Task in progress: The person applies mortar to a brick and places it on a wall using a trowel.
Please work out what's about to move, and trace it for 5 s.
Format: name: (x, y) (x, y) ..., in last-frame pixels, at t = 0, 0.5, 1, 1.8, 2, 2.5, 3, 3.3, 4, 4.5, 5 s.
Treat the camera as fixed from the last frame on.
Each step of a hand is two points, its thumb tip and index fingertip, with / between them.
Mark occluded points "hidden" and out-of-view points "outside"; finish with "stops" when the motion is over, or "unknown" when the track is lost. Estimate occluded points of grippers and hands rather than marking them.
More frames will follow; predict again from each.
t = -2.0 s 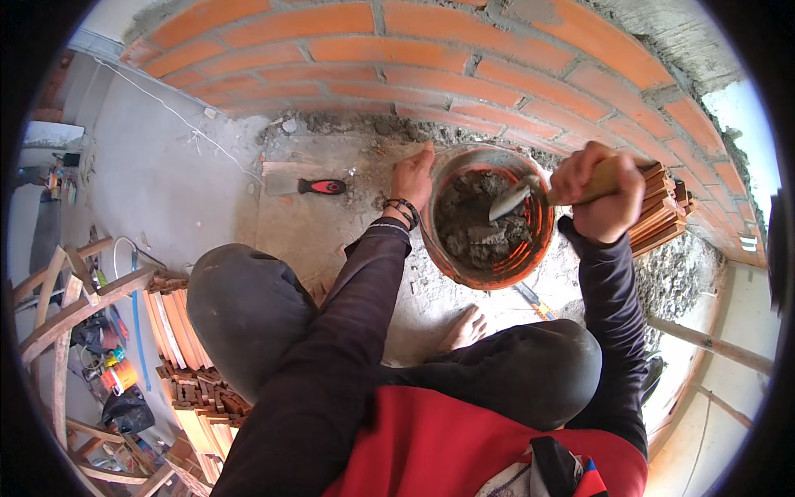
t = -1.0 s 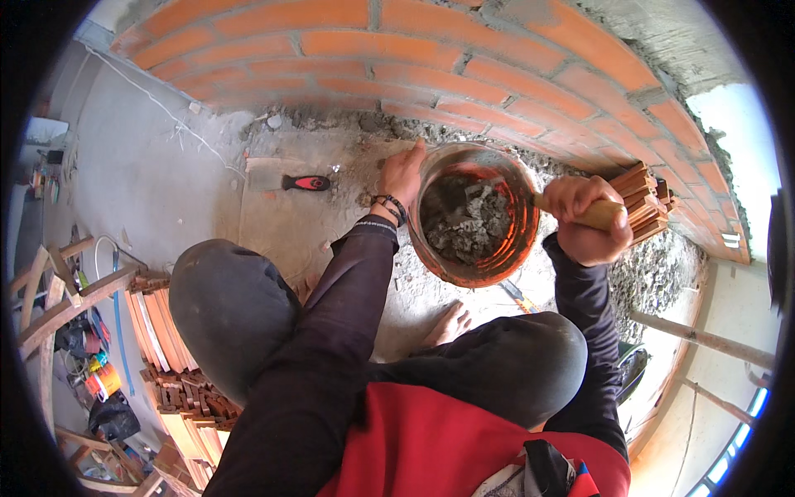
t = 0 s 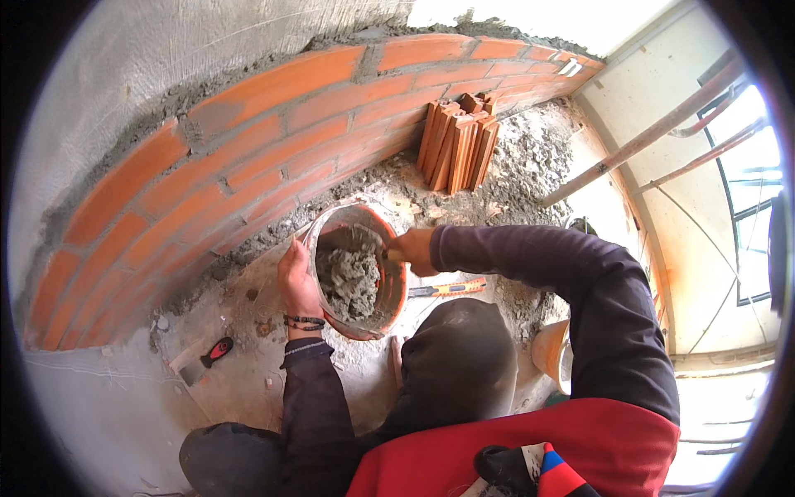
wooden-handled masonry trowel: (376, 250) (349, 296) (366, 255) (379, 247) (377, 271) (373, 301) (381, 246) (374, 230) (344, 307) (356, 237) (374, 277)
orange mortar bucket: (355, 271) (331, 271) (343, 268) (342, 269) (337, 272) (332, 277) (336, 277) (340, 275) (312, 282) (326, 276) (329, 275)
left hand: (292, 241)/(314, 231) (254, 264)/(278, 246) (270, 245)/(288, 232) (275, 239)/(289, 231) (263, 241)/(285, 234) (267, 244)/(288, 236) (269, 240)/(287, 235) (276, 236)/(298, 231) (236, 270)/(260, 257) (255, 259)/(269, 251) (256, 252)/(281, 245)
right hand: (416, 265)/(398, 258) (397, 319)/(390, 312) (405, 278)/(404, 269) (428, 254)/(422, 251) (420, 279)/(408, 276) (394, 315)/(392, 308) (436, 247)/(448, 241) (416, 220)/(412, 216) (348, 318)/(352, 319) (415, 256)/(421, 249) (403, 287)/(404, 283)

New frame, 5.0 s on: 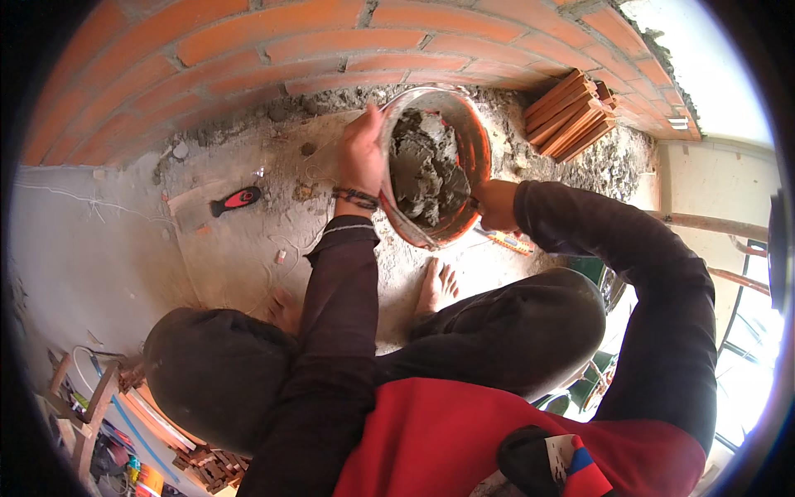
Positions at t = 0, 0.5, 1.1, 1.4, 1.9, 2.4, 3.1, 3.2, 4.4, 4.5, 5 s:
wooden-handled masonry trowel: (462, 194) (464, 223) (477, 137) (478, 155) (473, 124) (486, 151) (498, 126) (499, 129) (481, 187) (497, 199) (464, 175)
orange mortar bucket: (435, 168) (443, 174) (441, 170) (445, 169) (442, 172) (454, 170) stops
left hand: (366, 104)/(395, 110) (377, 105)/(400, 111) (382, 103)/(399, 108) (396, 97)/(415, 109) (393, 102)/(410, 108) (404, 98)/(419, 105) (413, 99)/(428, 108) (417, 100)/(431, 108) (389, 96)/(413, 102) stops
right hand: (489, 218)/(488, 215) (474, 225)/(468, 229) (530, 187)/(526, 177) (535, 186)/(529, 181) (520, 173)/(519, 167) (509, 193)/(505, 186) (534, 175)/(538, 176) (537, 176)/(541, 177) (518, 188)/(503, 202) (544, 194)/(530, 214) (502, 213)/(495, 210)

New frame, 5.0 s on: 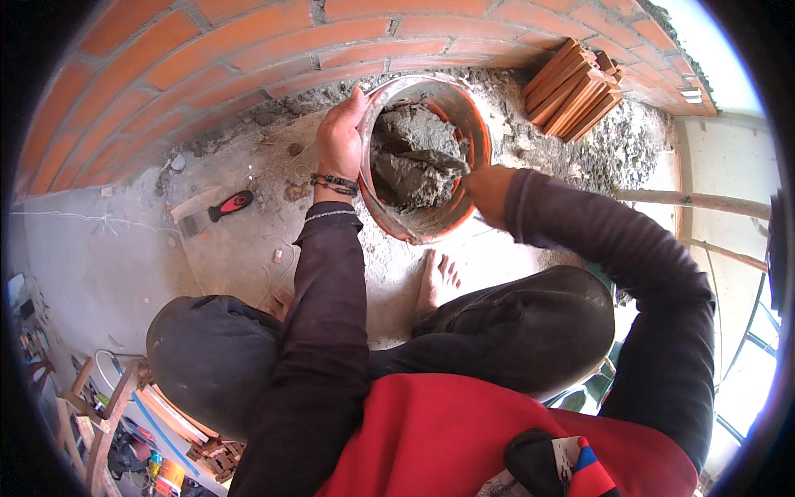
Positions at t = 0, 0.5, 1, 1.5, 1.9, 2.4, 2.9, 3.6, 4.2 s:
wooden-handled masonry trowel: (443, 163) (441, 142) (451, 153) (424, 159) (440, 168) (470, 144) (426, 219) (450, 160) (456, 204)
left hand: (347, 90)/(376, 95) (344, 100)/(365, 105) (365, 96)/(381, 99) (343, 95)/(372, 100) (360, 99)/(381, 106) (367, 96)/(390, 102) (345, 105)/(370, 104) (360, 95)/(386, 98) (382, 93)/(411, 102)
right hand: (488, 198)/(483, 196) (506, 173)/(493, 166) (504, 186)/(500, 184) (459, 200)/(461, 199) (482, 208)/(485, 205) (496, 177)/(511, 178) (456, 241)/(458, 237) (478, 178)/(490, 196) (487, 205)/(496, 198)

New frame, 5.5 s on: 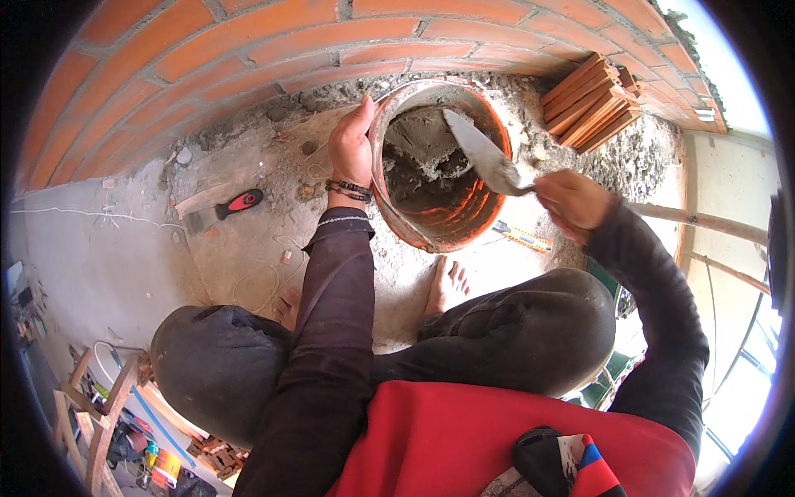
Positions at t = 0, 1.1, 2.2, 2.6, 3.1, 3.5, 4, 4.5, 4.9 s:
wooden-handled masonry trowel: (502, 174) (486, 208) (490, 197) (478, 229) (493, 195) (495, 196) (545, 181) (494, 204) (478, 216)
orange mortar bucket: (441, 166) (456, 167) (470, 178) (463, 173) (464, 171) (478, 175) (464, 170) (475, 175) (436, 162)
left hand: (363, 97)/(389, 101) (395, 96)/(413, 94) (430, 92)/(451, 105) (401, 90)/(424, 97) (414, 91)/(430, 95) (431, 91)/(450, 101) (413, 84)/(433, 91) (428, 85)/(447, 97) (350, 93)/(381, 99)
right hand: (533, 183)/(546, 212) (515, 212)/(530, 214) (531, 217)/(527, 213) (505, 223)/(513, 242) (527, 205)/(539, 210) (527, 208)/(541, 205) (592, 180)/(588, 167) (541, 192)/(533, 186) (513, 240)/(515, 229)

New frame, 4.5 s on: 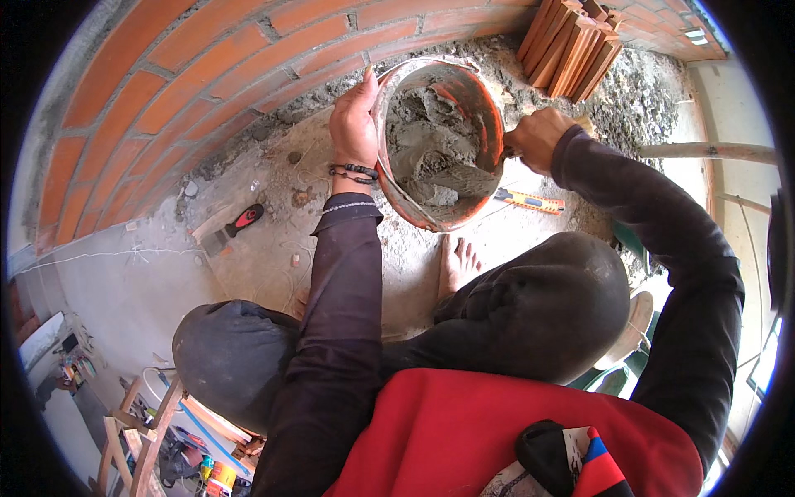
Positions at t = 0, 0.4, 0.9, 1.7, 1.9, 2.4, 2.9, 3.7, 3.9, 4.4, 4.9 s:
wooden-handled masonry trowel: (482, 171) (468, 187) (349, 94) (59, 234) (58, 225) (52, 230) (64, 200) (47, 260) (45, 292) (48, 286) (76, 209)
orange mortar bucket: (439, 144) (406, 142) (397, 169) (386, 170) (382, 172) (382, 169) (390, 167) (390, 162) (390, 183) (398, 176) (406, 170)
left hand: (361, 73)/(390, 77) (306, 102)/(337, 98) (322, 139)/(320, 151) (460, 194)/(460, 176) (455, 197)/(457, 179) (456, 202)/(460, 182) (468, 201)/(471, 181) (484, 201)/(487, 179) (480, 203)/(483, 181) (487, 206)/(490, 183) (494, 187)/(495, 164)
right hand: (528, 147)/(520, 143) (509, 204)/(510, 192) (415, 137)/(402, 120) (87, 246)/(93, 234) (84, 245)/(92, 237) (64, 239)/(75, 241) (81, 208)/(93, 215) (65, 277)/(71, 273) (56, 310)/(61, 311) (59, 306)/(64, 304) (88, 214)/(101, 228)

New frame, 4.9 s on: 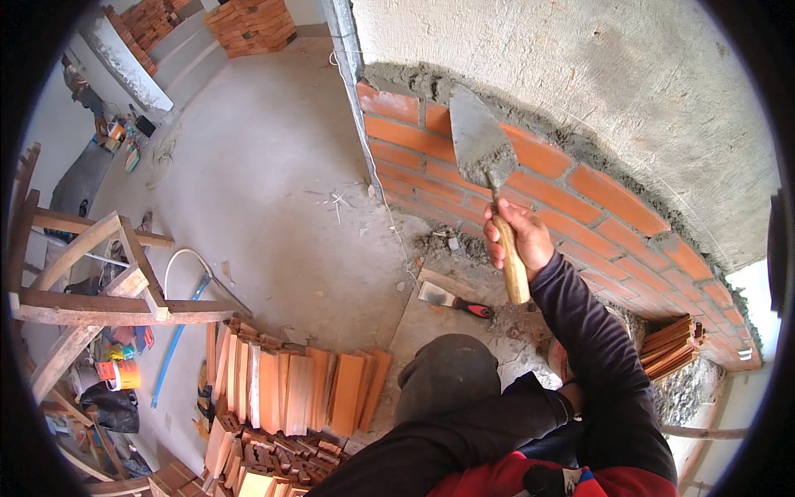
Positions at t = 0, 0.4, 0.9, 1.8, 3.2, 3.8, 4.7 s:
wooden-handled masonry trowel: (492, 174) (526, 154) (513, 122) (519, 136) (429, 119) (454, 124) (425, 154)
orange mortar bucket: (559, 360) (581, 352) (587, 345) (574, 350) (558, 356) (558, 358) (606, 332)
left hand: (598, 399)/(604, 388) (586, 403)/(593, 389) (589, 400)/(596, 381) (587, 400)/(593, 385) (590, 402)/(590, 395) (585, 405)/(586, 397) (573, 404)/(574, 397)
right hand: (503, 200)/(490, 216) (541, 210)/(542, 198) (542, 180)/(545, 166) (526, 200)/(530, 190) (458, 177)/(460, 156) (476, 194)/(481, 176) (411, 191)/(414, 195)

